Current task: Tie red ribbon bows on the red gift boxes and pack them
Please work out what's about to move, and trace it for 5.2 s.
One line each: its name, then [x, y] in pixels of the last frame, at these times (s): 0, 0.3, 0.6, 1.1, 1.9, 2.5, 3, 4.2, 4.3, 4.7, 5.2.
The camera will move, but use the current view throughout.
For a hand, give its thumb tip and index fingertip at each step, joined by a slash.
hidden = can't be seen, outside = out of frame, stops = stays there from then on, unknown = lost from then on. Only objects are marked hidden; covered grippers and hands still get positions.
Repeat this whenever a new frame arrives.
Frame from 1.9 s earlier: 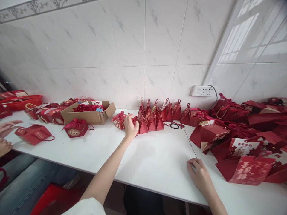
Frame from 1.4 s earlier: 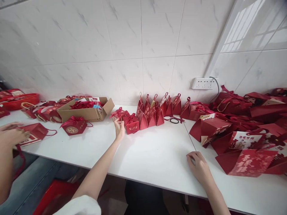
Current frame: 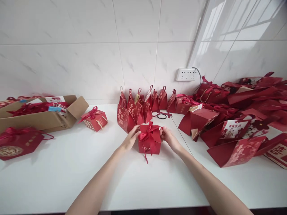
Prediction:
red gift box with gold emblem and ribbon: [149, 139] [153, 141] [154, 140] [152, 141] [151, 139] [153, 139] [153, 138] [155, 142] [155, 146] [145, 169] [145, 168]
left hand: [141, 131]/[143, 127] [141, 133]/[139, 122] [154, 150]/[160, 149] [142, 137]/[146, 137] [130, 127]/[132, 126] [113, 123]/[113, 122] [107, 123]/[106, 125] [130, 96]/[130, 96] [141, 89]/[139, 91] [151, 80]/[148, 86] [113, 149]/[114, 141]
right hand: [162, 127]/[162, 137] [161, 128]/[166, 136] [164, 124]/[164, 137] [162, 123]/[165, 133] [174, 123]/[175, 132] [198, 120]/[198, 129] [199, 122]/[200, 129] [178, 97]/[187, 105] [168, 92]/[178, 98] [162, 87]/[165, 95] outside/[229, 211]

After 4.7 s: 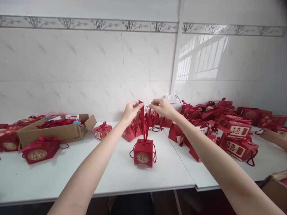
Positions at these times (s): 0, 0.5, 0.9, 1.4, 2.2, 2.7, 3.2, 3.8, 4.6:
red gift box with gold emblem and ribbon: [143, 153] [144, 159] [143, 159] [144, 161] [144, 162] [145, 163] [145, 162] [145, 164] [145, 164]
left hand: [145, 103]/[144, 105] [123, 144]/[122, 141] [138, 148]/[135, 149] [135, 153]/[130, 159] [134, 154]/[130, 163] [133, 157]/[128, 166] [134, 156]/[130, 163] [139, 153]/[134, 158] [145, 147]/[145, 149]
right hand: [150, 105]/[151, 109] [187, 171]/[189, 169] [151, 159]/[156, 163] [152, 151]/[153, 160] [153, 156]/[158, 160] [154, 156]/[162, 159] [152, 155]/[158, 158] [145, 148]/[147, 151] [147, 143]/[150, 150]

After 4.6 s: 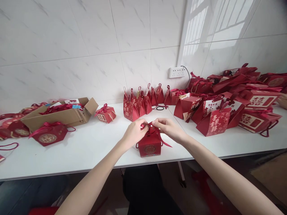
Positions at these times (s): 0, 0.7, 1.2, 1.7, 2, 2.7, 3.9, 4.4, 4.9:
left hand: [148, 126]/[148, 128] [153, 127]/[152, 129] [146, 125]/[146, 125] [145, 124]/[144, 125] [142, 126]/[145, 125] [144, 130]/[145, 130] [154, 130]/[150, 128] [149, 123]/[145, 126] [145, 122]/[142, 127]
right hand: [151, 122]/[154, 129] [157, 119]/[165, 126] [153, 128]/[153, 132] [149, 128]/[149, 128] [150, 132]/[149, 133] [151, 126]/[151, 133] [156, 123]/[158, 125] [152, 126]/[151, 127] [145, 132]/[145, 132]

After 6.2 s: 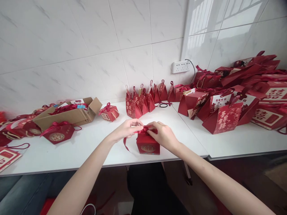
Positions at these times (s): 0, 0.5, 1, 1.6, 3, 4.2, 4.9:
left hand: [144, 127]/[143, 128] [136, 135]/[142, 134] [144, 134]/[140, 139] [145, 126]/[149, 130] [145, 128]/[146, 130] stops

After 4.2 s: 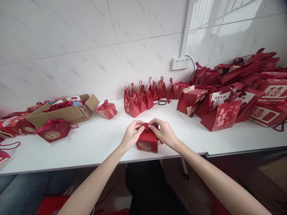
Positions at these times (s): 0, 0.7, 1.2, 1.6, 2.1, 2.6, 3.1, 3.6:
left hand: [145, 126]/[143, 125] [145, 126]/[144, 126] [145, 125]/[144, 127] [146, 127]/[145, 128] [145, 131]/[143, 131] [146, 129]/[145, 125] [147, 130]/[146, 129] [144, 128]/[143, 129]
right hand: [150, 126]/[148, 128] [151, 126]/[149, 127] [151, 125]/[150, 127] [151, 126]/[149, 127] [150, 127]/[148, 127] [148, 126]/[147, 126] [148, 126]/[147, 127] [150, 133]/[149, 135]

